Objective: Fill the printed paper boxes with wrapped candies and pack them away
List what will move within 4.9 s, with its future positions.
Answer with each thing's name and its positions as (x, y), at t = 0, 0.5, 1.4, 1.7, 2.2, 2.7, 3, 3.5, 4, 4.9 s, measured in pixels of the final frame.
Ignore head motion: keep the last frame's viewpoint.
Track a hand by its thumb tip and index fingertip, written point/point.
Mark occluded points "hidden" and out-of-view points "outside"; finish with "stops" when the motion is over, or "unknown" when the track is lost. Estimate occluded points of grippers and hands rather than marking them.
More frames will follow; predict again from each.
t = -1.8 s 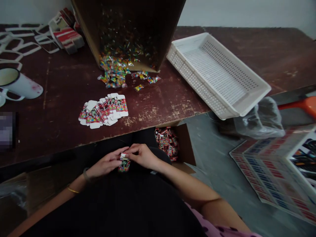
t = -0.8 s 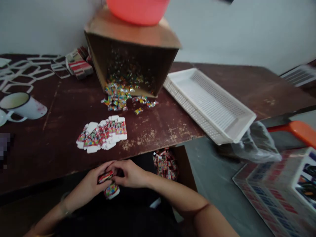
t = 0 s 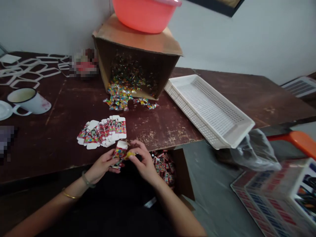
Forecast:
colorful printed paper box: (119, 156) (118, 163) (116, 166) (118, 164) (117, 169) hidden hidden hidden hidden hidden
colorful printed paper box: (120, 127) (120, 127) (120, 127) (120, 127) (120, 127) (120, 127) (120, 128) (118, 170) (123, 177) (116, 197)
yellow wrapped candy: (130, 155) (121, 153) hidden hidden hidden hidden hidden hidden hidden hidden
left hand: (121, 159)/(123, 153) (123, 163)/(125, 154) (121, 157)/(125, 161) (120, 156)/(125, 162) (125, 164)/(129, 161) (114, 149)/(116, 146) (110, 149)/(117, 147) (123, 172)/(123, 167) (126, 174)/(123, 168) (117, 185)/(123, 174)
right hand: (131, 152)/(129, 151) (125, 155)/(123, 154) (122, 158)/(117, 155) (123, 153)/(116, 157) (123, 162)/(117, 155) (128, 142)/(126, 131) (125, 142)/(121, 139) (118, 167)/(120, 164) (126, 173)/(128, 159) (118, 184)/(113, 183)

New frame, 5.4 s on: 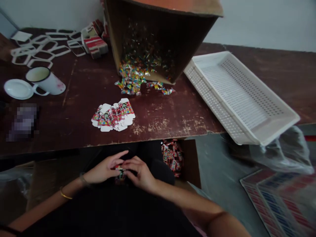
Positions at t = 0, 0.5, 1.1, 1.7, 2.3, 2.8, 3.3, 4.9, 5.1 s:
colorful printed paper box: (120, 173) (126, 159) (133, 145) (130, 152) (126, 153) hidden hidden hidden hidden
colorful printed paper box: (126, 109) (126, 109) (126, 109) (126, 109) (126, 109) (126, 109) (119, 134) (128, 183) (128, 183)
right hand: (124, 173)/(119, 168) (158, 99)/(160, 92) (145, 135)/(142, 135) (133, 146)/(131, 141) (132, 146)/(127, 140) (146, 129)/(140, 122) (131, 141)/(125, 134) (132, 169)/(127, 172) (131, 170)/(128, 169)

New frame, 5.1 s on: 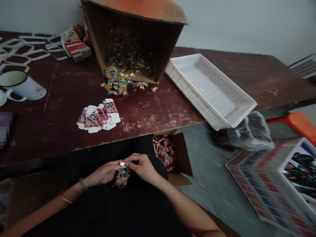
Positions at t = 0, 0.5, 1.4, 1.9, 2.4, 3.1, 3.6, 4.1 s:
colorful printed paper box: (122, 176) (114, 172) (128, 136) (135, 146) (131, 147) (142, 146) hidden hidden
shiny wrapped candy: (155, 89) (155, 89) (148, 113) (142, 139) hidden hidden hidden hidden
left hand: (123, 167)/(130, 165) (111, 174)/(119, 161) (133, 139)/(134, 135) (137, 152)/(139, 141) (130, 136)/(136, 145) (143, 145)/(147, 142) (135, 160)/(147, 149) (95, 148)/(109, 139)
right hand: (124, 163)/(121, 163) (129, 134)/(123, 131) (148, 138)/(144, 133) (146, 134)/(142, 134) (140, 141)/(137, 137) (145, 139)/(141, 136) (177, 140)/(174, 139) (114, 114)/(110, 112)

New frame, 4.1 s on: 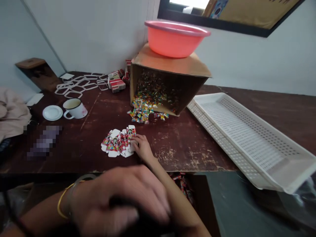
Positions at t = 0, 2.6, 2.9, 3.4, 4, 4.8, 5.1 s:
colorful printed paper box: (132, 134) (143, 184) (146, 189) (143, 198) (134, 221) (132, 221) (128, 226)
left hand: (122, 193)/(135, 184) (149, 194)/(151, 189) (155, 201)/(156, 197) (152, 195)/(147, 194) (136, 210)/(137, 206) (133, 212)/(145, 204) (132, 208)/(140, 188)
right hand: (135, 143)/(131, 140) (149, 192)/(151, 177) (153, 191)/(154, 186) (154, 192)/(151, 192) (148, 209)/(145, 207) (138, 203)/(134, 201) (135, 210)/(130, 201)

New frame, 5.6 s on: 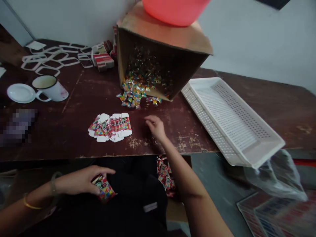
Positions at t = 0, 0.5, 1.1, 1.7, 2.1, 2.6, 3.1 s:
colorful printed paper box: (104, 188) (116, 148) (122, 160) (122, 167) (119, 169) (120, 166) (128, 169)
left hand: (100, 194)/(115, 177) (119, 153)/(122, 149) (127, 166)/(129, 158) (126, 162)/(130, 165) (124, 158)/(130, 164) (121, 161)/(130, 157) (134, 165)/(140, 162)
right hand: (146, 122)/(143, 120) (137, 144)/(140, 129) (126, 155)/(123, 153) (128, 162)/(126, 155) (129, 157)/(124, 158) (124, 159)/(121, 154) (136, 162)/(133, 156)

